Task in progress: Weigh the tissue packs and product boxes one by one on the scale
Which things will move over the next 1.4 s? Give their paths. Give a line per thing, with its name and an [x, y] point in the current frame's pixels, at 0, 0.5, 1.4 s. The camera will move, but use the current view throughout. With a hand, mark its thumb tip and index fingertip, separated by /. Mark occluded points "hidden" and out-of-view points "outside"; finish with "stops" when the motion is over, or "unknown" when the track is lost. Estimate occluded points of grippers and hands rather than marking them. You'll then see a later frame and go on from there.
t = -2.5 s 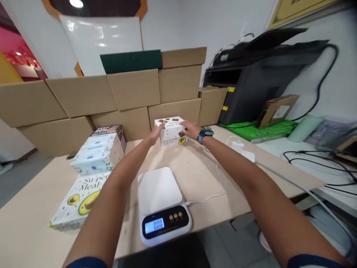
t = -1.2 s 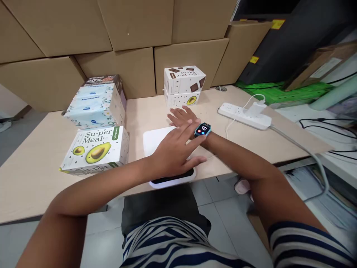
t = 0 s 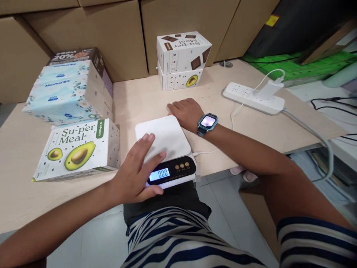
avocado Super Meal box: [77, 150] [77, 150] [85, 147]
left hand: [165, 197]/[168, 153] outside/[24, 155] [59, 186]/[43, 152]
right hand: [169, 112]/[168, 108] [170, 108]/[165, 99] [125, 126]/[114, 104]

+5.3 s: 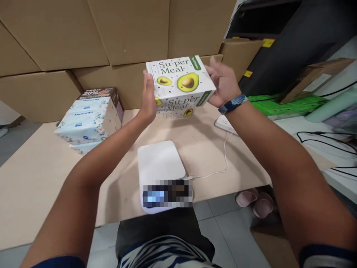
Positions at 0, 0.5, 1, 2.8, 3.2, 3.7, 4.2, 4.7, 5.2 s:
avocado Super Meal box: [180, 83] [180, 79] [181, 76] [183, 80] stops
blue floral tissue pack: [83, 128] [83, 128] [83, 128] [165, 150] [162, 147] stops

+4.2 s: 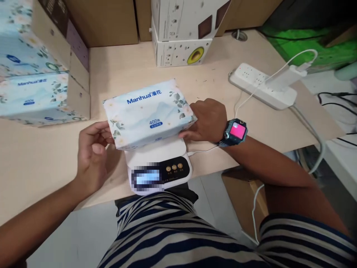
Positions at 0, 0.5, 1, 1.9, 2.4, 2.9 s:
blue floral tissue pack: [150, 114] [150, 114] [149, 119] [191, 74] [177, 72] [147, 81]
blue floral tissue pack: [36, 98] [36, 98] [36, 98] [36, 98] [43, 113] [22, 114]
left hand: [98, 149]/[107, 123] [122, 163]/[117, 127] [131, 158]/[111, 122] [171, 97]/[152, 62] [48, 121]/[19, 95] outside/[21, 98]
right hand: [175, 141]/[179, 113] [177, 143]/[194, 127] [171, 143]/[190, 126] [203, 83]/[218, 61] [173, 83]/[176, 73] [19, 81]/[68, 89]

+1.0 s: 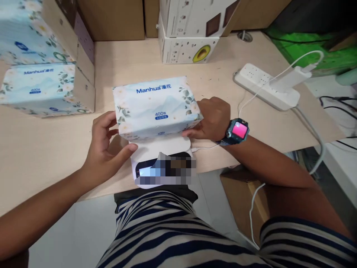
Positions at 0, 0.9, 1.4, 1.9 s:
blue floral tissue pack: [156, 109] [198, 68] [184, 66] [161, 63]
blue floral tissue pack: [45, 90] [45, 90] [51, 99] [41, 92]
left hand: [135, 149]/[117, 110] [178, 89]/[159, 53] [51, 107]/[23, 79] outside/[28, 78]
right hand: [175, 136]/[194, 121] [210, 77]/[225, 56] [179, 77]/[182, 67] [30, 53]/[75, 74]

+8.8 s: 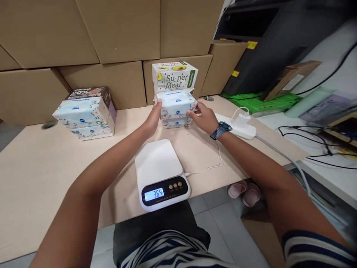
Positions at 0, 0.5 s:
right hand: [187, 111]/[190, 100] [183, 119]/[206, 94]

